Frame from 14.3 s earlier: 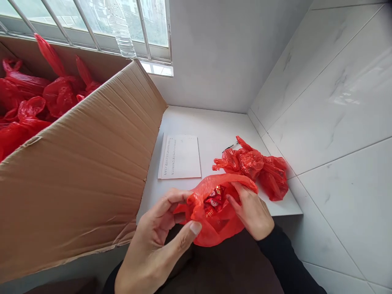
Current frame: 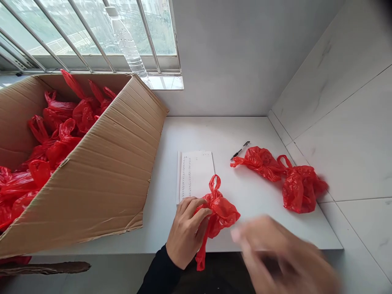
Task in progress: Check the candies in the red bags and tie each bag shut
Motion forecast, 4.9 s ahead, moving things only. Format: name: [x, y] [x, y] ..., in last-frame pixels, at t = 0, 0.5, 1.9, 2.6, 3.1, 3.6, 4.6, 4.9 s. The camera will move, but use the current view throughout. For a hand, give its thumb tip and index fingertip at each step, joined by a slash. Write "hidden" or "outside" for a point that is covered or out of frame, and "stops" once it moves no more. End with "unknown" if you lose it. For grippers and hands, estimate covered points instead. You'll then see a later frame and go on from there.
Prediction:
red plastic candy bag: [216, 212] [206, 213] [207, 214] [206, 220] [203, 226] [202, 217] [143, 191] [135, 188]
black and clear pen: [240, 150] [240, 150] [240, 150] [240, 150] [240, 150] [240, 150] [246, 137] [246, 134]
left hand: [205, 216]/[214, 214] [186, 211]/[188, 200] [187, 225]/[184, 222] [199, 229]/[181, 208] [181, 223]/[177, 251] [207, 236]/[200, 218] unknown

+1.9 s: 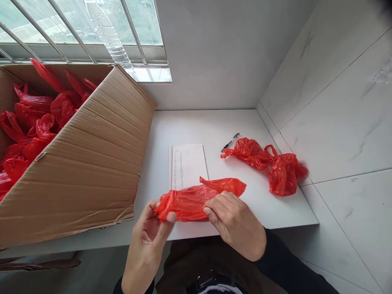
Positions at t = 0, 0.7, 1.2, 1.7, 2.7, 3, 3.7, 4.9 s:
red plastic candy bag: [195, 202] [195, 208] [191, 213] [191, 205] [134, 188] [126, 185] stops
black and clear pen: [230, 142] [230, 142] [230, 142] [230, 142] [234, 129] [233, 126] [204, 152] [203, 152]
left hand: [175, 212]/[172, 210] [186, 215]/[170, 198] [168, 211]/[166, 237] [195, 221]/[189, 207] unknown
right hand: [208, 205]/[207, 210] [226, 188]/[217, 181] [217, 219]/[208, 220] [214, 193]/[214, 199] [231, 134]/[234, 139] [227, 129]/[227, 134] [191, 152]/[190, 149] [190, 152]/[187, 152]

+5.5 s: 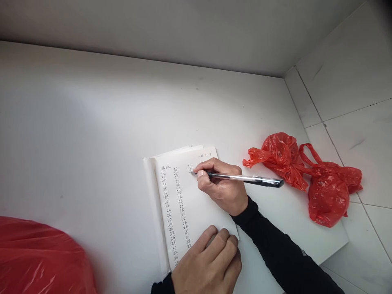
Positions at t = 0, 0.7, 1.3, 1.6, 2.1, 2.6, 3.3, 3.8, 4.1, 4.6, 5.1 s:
red plastic candy bag: [43, 259] [43, 259] [43, 259] [43, 259] [43, 259] outside [177, 289] outside outside [199, 290] outside
black and clear pen: [236, 177] [239, 178] [238, 177] [239, 177] [235, 155] [260, 183] stops
left hand: [237, 252]/[239, 252] [237, 251]/[239, 251] [238, 253]/[239, 251] [237, 252]/[239, 250] [235, 260]/[246, 259] unknown
right hand: [200, 174]/[194, 176] [203, 175]/[196, 177] [203, 175]/[197, 177] [205, 175]/[198, 177] [221, 165]/[241, 183] [274, 276]/[262, 265] unknown

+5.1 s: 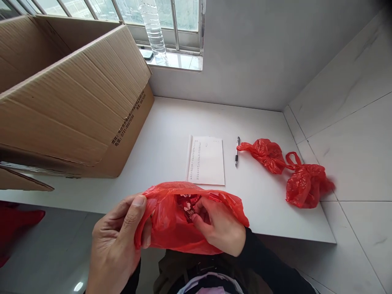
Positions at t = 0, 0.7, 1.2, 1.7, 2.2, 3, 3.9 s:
red plastic candy bag: [189, 218] [187, 215] [189, 216] [191, 218] [193, 219] [195, 214] [194, 213]
left hand: [146, 200]/[151, 213] [143, 200]/[147, 217] [143, 201]/[148, 218] [145, 204]/[149, 220] [149, 204]/[151, 227] [153, 204]/[153, 228] [149, 205]/[151, 230]
right hand: [198, 217]/[197, 218] [206, 214]/[196, 209] [203, 209]/[202, 213] [214, 217]/[207, 206] [209, 210]/[201, 207] [214, 198]/[214, 214] [202, 201]/[197, 201]

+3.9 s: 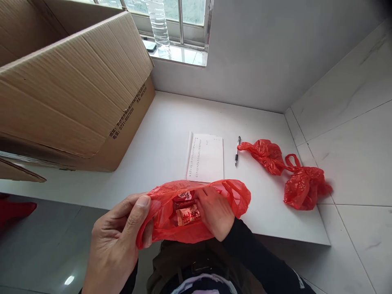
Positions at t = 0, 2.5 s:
red plastic candy bag: [191, 211] [230, 216]
right hand: [200, 199]/[195, 198] [293, 223]/[269, 208]

